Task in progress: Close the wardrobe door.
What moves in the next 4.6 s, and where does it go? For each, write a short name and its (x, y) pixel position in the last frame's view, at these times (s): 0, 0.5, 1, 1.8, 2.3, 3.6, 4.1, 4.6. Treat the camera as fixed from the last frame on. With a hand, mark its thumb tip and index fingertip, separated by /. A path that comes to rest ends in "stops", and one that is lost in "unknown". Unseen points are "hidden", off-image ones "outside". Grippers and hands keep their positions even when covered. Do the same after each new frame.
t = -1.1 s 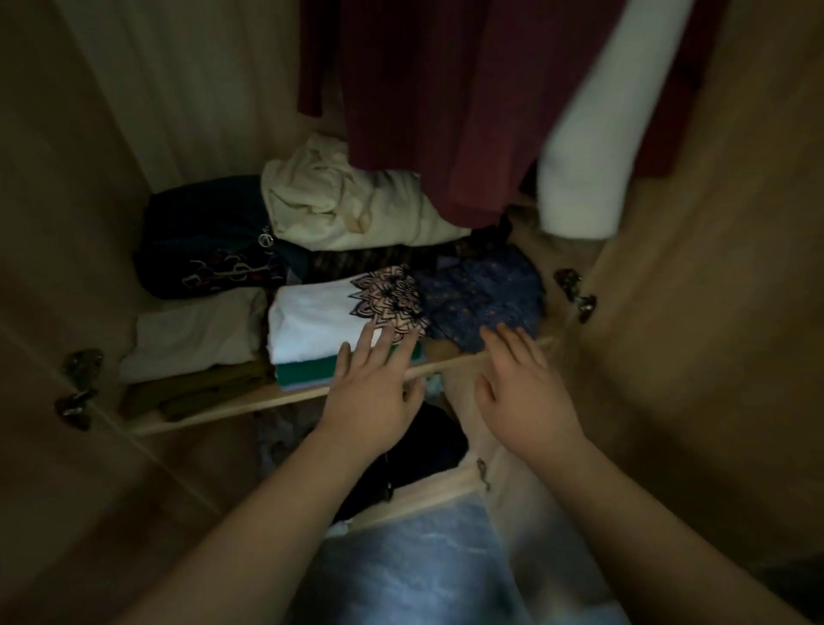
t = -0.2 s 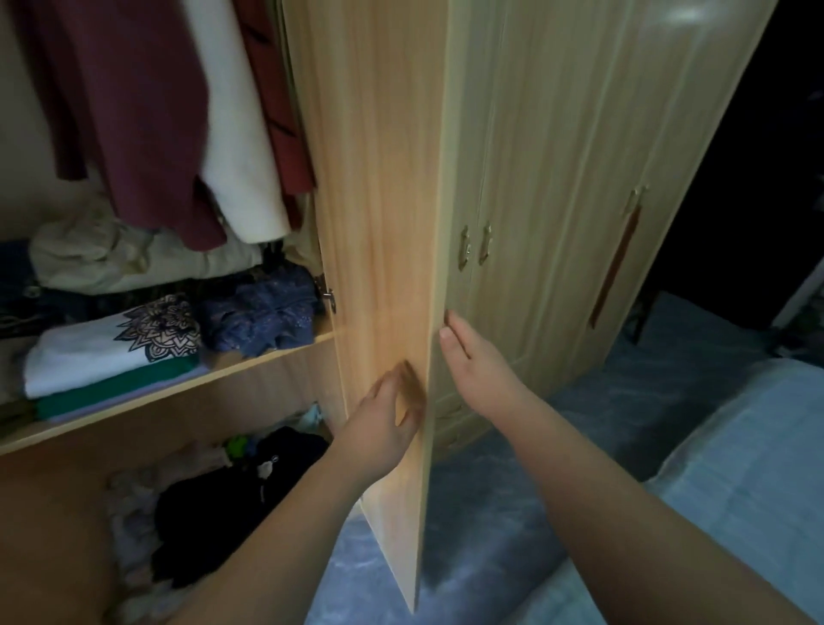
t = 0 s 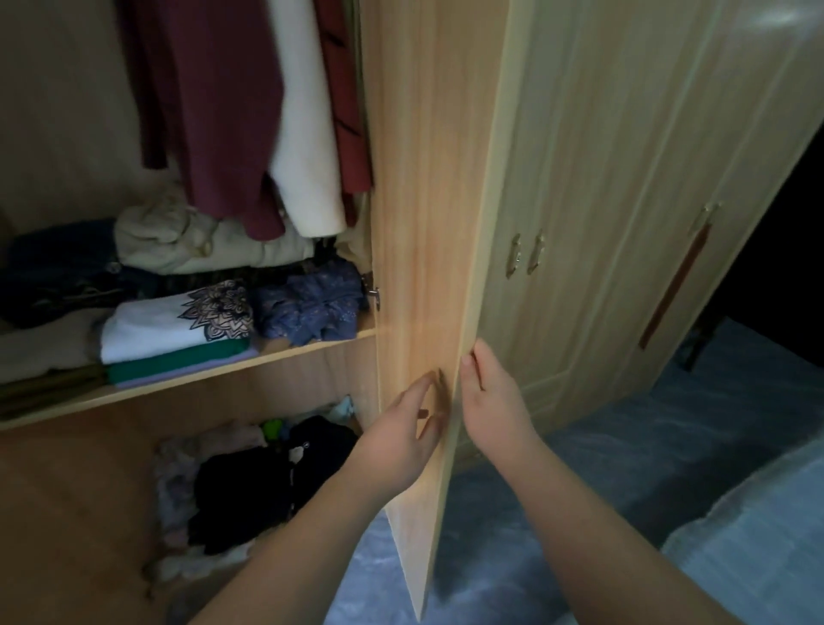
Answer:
light wooden wardrobe door: (434, 264) (263, 238) (278, 197) (244, 231) (221, 176) stops
left hand: (445, 414)/(436, 371) (228, 380)/(228, 361) (178, 300)/(183, 282) (106, 425)/(110, 381) outside (125, 388)/(113, 329) (167, 354)/(147, 301) (160, 346)/(147, 298)
right hand: (464, 353)/(455, 367) (265, 351)/(227, 302) (213, 318)/(196, 270) (144, 386)/(147, 346) outside (132, 301)/(108, 242) (162, 258)/(143, 212) (162, 256)/(140, 210)

